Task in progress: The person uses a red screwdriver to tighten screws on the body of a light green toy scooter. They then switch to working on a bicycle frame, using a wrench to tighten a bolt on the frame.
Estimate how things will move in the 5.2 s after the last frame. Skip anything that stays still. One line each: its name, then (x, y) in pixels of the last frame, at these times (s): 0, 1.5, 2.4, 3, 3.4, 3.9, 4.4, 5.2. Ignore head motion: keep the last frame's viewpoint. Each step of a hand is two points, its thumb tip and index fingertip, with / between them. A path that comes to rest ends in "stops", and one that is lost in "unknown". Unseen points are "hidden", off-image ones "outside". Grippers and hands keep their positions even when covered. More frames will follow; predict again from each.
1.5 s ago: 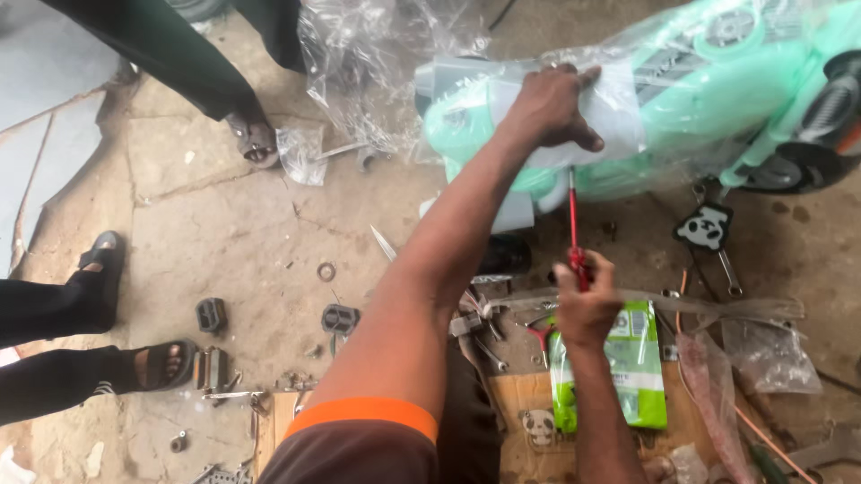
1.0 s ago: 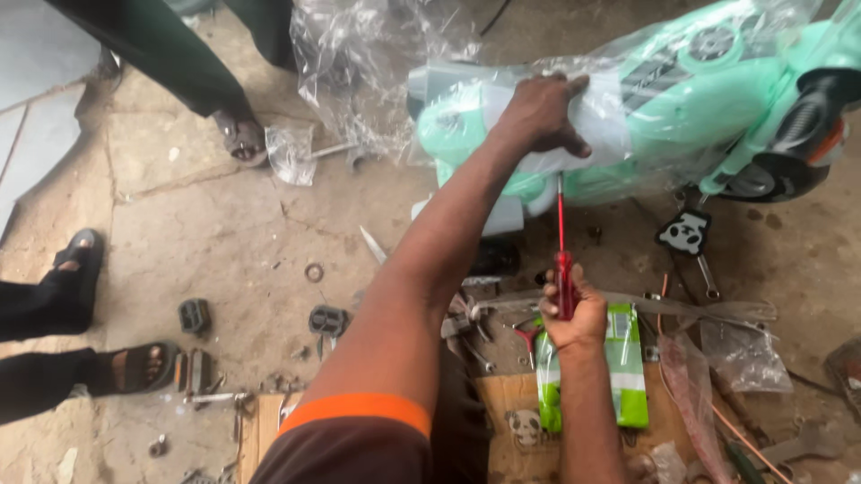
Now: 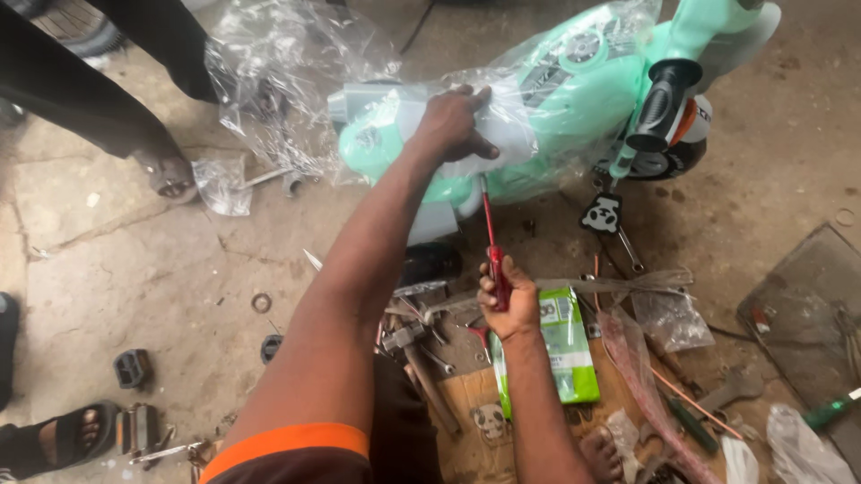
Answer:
red screwdriver: (494, 249) (493, 241) (487, 246) (493, 249) (525, 278) (637, 143) (625, 119) (682, 103)
light green toy scooter: (545, 118) (536, 128) (532, 125) (533, 125) (519, 125) (493, 129) (493, 121) (453, 137)
left hand: (495, 156)/(486, 84) (507, 139)/(475, 92) (512, 141)/(478, 92) (513, 140)/(480, 91) (492, 152)/(461, 84) (358, 107)/(343, 95) (390, 209)/(381, 201) (341, 211)/(328, 203)
right hand: (496, 260)/(493, 253) (489, 270)/(506, 251) (475, 271)/(494, 252) (514, 259)/(493, 252) (512, 274)/(514, 266) (611, 92)/(611, 102) (587, 99)/(589, 104) (627, 91)/(627, 94)

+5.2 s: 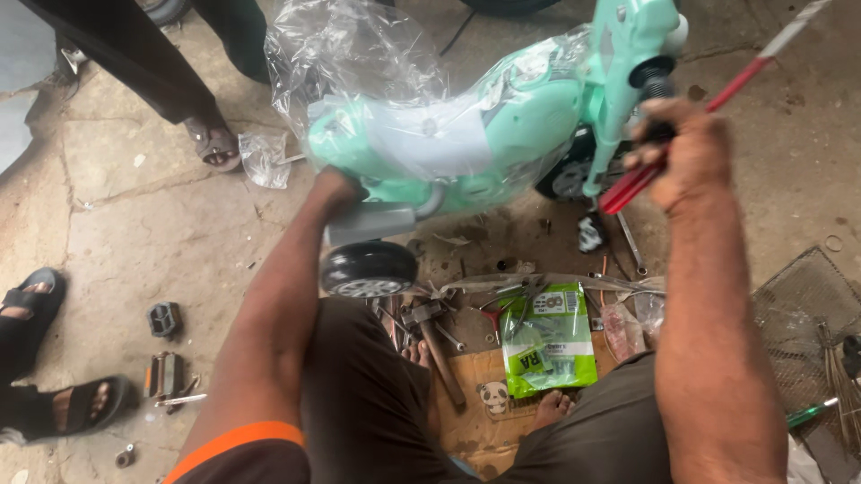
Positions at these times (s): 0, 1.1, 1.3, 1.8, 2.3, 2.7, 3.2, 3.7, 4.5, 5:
red screwdriver: (700, 118) (724, 126) (724, 136) (496, 307) (456, 267) (461, 254) (455, 250) (456, 250) (446, 260) (470, 265)
light green toy scooter: (487, 132) (492, 164) (498, 150) (488, 151) (481, 156) (479, 154) (478, 155) (478, 154) (473, 156) (493, 164)
left hand: (371, 193)/(359, 184) (481, 183)/(456, 120) (490, 171)/(464, 116) (478, 156)/(464, 111) (472, 152)/(458, 103) (462, 138)/(458, 104) (474, 148)/(455, 102) (472, 142)/(460, 100) (472, 166)/(448, 104) (496, 179)/(471, 116)
right hand: (652, 103)/(651, 107) (737, 64)/(713, 87) (747, 70)/(711, 102) (466, 289)/(479, 276) (445, 305)/(466, 265) (454, 287)/(476, 248) (452, 280)/(470, 254) (450, 275)/(471, 251) (447, 275)/(449, 264) (465, 289)/(480, 265)

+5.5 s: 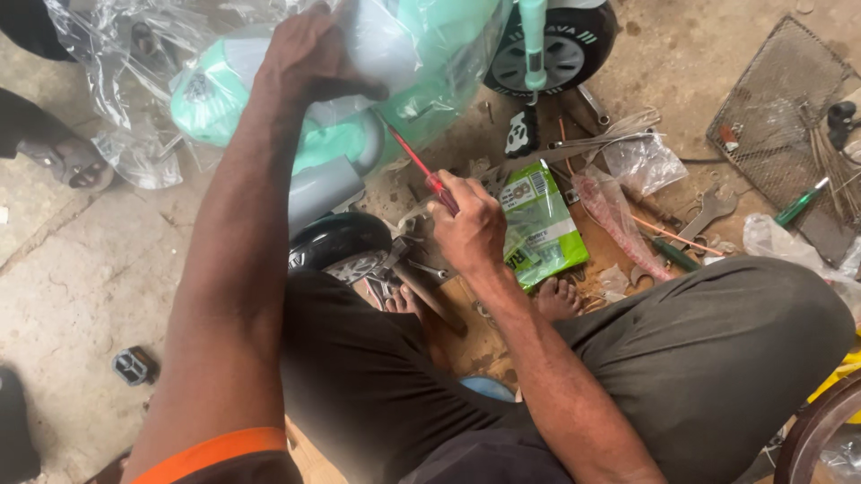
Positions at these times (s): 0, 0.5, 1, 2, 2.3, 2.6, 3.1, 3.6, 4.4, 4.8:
red screwdriver: (429, 177) (424, 186) (421, 185) (527, 224) outside outside outside (258, 119) (318, 12) (478, 43)
light green toy scooter: (404, 65) (412, 69) (414, 61) (415, 70) (360, 111) (331, 103) (259, 146) (161, 233) (143, 220) (177, 182)
left hand: (380, 97)/(347, 13) (384, 95)/(348, 0) (385, 95)/outside (387, 135)/(354, 29) (227, 109)/(155, 78) (193, 161)/(182, 180) (52, 236)/(77, 244) (59, 139)/(65, 125) (272, 54)/(247, 56) (311, 43)/(263, 36)
right hand: (435, 204)/(442, 171) (428, 214)/(437, 180) (421, 212)/(434, 182) (496, 234)/(512, 186) (480, 24)/outside (404, 60)/(420, 25) (349, 88)/(349, 49) (231, 174)/(240, 135) (295, 46)/(296, 31) (457, 68)/(459, 44)

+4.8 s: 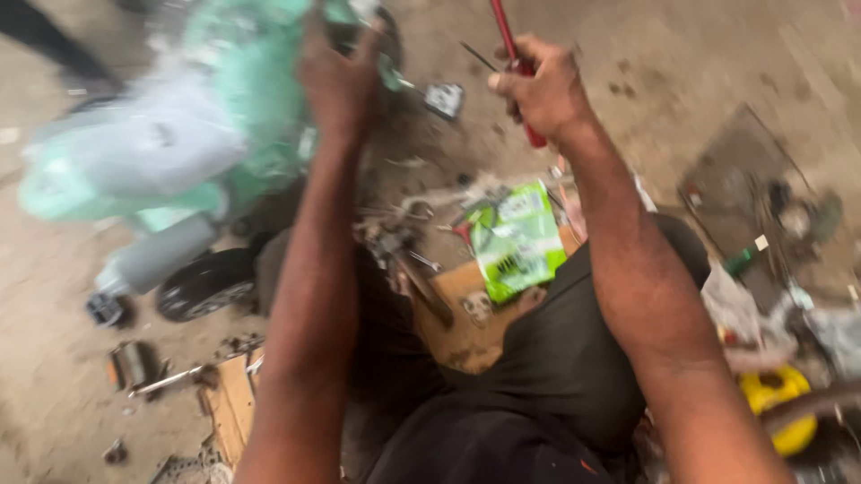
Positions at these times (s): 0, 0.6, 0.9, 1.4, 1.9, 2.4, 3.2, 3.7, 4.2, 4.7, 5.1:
red screwdriver: (515, 65) (560, 63) (442, 101) (407, 66) (415, 10) (469, 66) (477, 84) (475, 89) (472, 95) (487, 88) (487, 92)
light green toy scooter: (222, 128) (212, 141) (212, 141) (148, 121) (109, 120) stops
left hand: (377, 34)/(334, 20) (453, 100)/(433, 64) (358, 106)/(341, 91) (272, 5)/(254, 4) outside (372, 58)/outside (331, 23)/outside (346, 45)/outside (279, 7)/outside (292, 16)/outside (291, 15)/outside
right hand: (494, 81)/(498, 63) (542, 88)/(548, 64) (447, 134)/(447, 102) (395, 91)/(391, 68) (374, 23)/outside (433, 83)/(434, 27) (448, 103)/(448, 66) (449, 105)/(448, 68) (447, 108)/(445, 80) (461, 106)/(457, 78) (461, 109)/(459, 79)

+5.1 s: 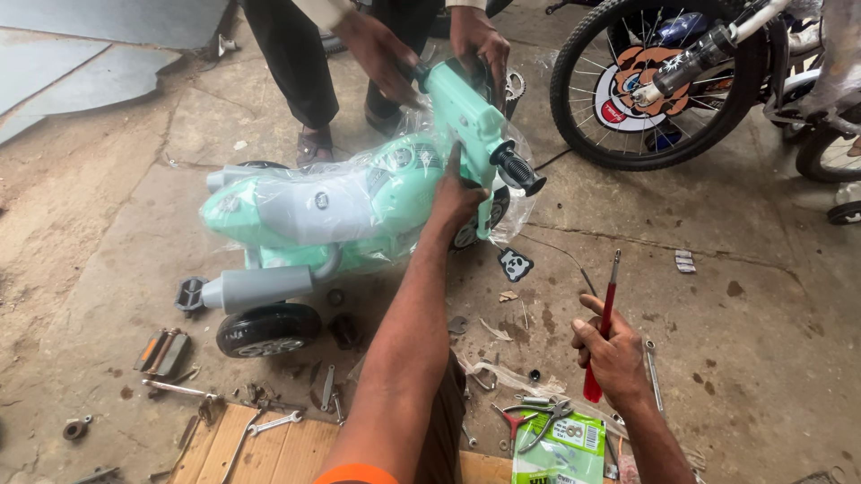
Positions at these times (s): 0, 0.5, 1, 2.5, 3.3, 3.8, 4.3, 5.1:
red screwdriver: (604, 325) (602, 325) (601, 326) (554, 281) (561, 305) (595, 310) (684, 362) (657, 350)
light green toy scooter: (366, 202) (366, 202) (366, 202) (390, 207) (394, 221) (423, 255) (423, 255) hidden
left hand: (486, 193)/(453, 137) (490, 187)/(452, 129) (492, 178)/(449, 124) (507, 180)/(486, 185) (534, 218)/(509, 213) (613, 293)/(584, 290) (719, 345)/(696, 333) (699, 303)/(689, 305)
right hand: (577, 325)/(584, 301) (576, 324)/(582, 300) (576, 325)/(582, 301) (549, 271)/(545, 255) (559, 294)/(546, 288) (597, 302)/(582, 300) (686, 348)/(680, 345) (649, 338)/(655, 330)

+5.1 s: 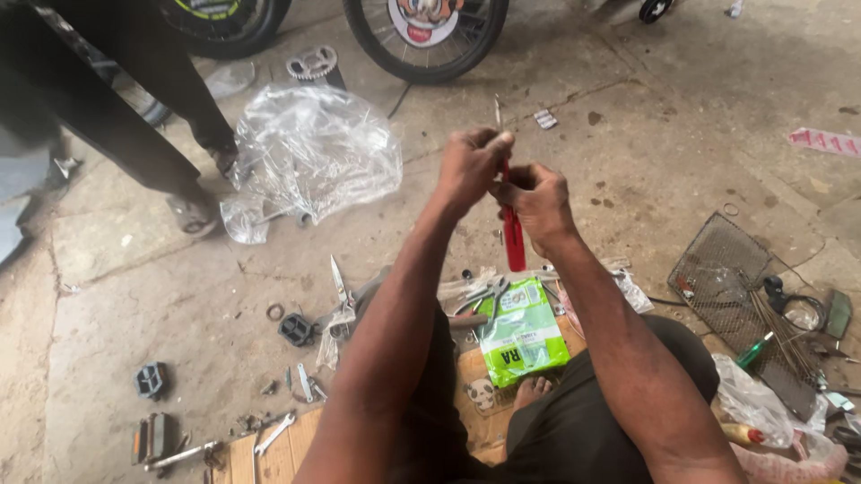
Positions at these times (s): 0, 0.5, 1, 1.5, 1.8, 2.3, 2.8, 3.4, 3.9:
red screwdriver: (507, 191) (565, 214) (619, 237) (764, 397) hidden hidden hidden outside outside
left hand: (507, 136)/(508, 143) (559, 147)/(554, 163) (645, 171)/(645, 189) (836, 316)/(834, 303) outside outside outside outside outside
right hand: (494, 186)/(498, 177) (549, 213)/(562, 209) (626, 229)/(629, 232) (755, 401)/(751, 400) outside outside outside outside outside

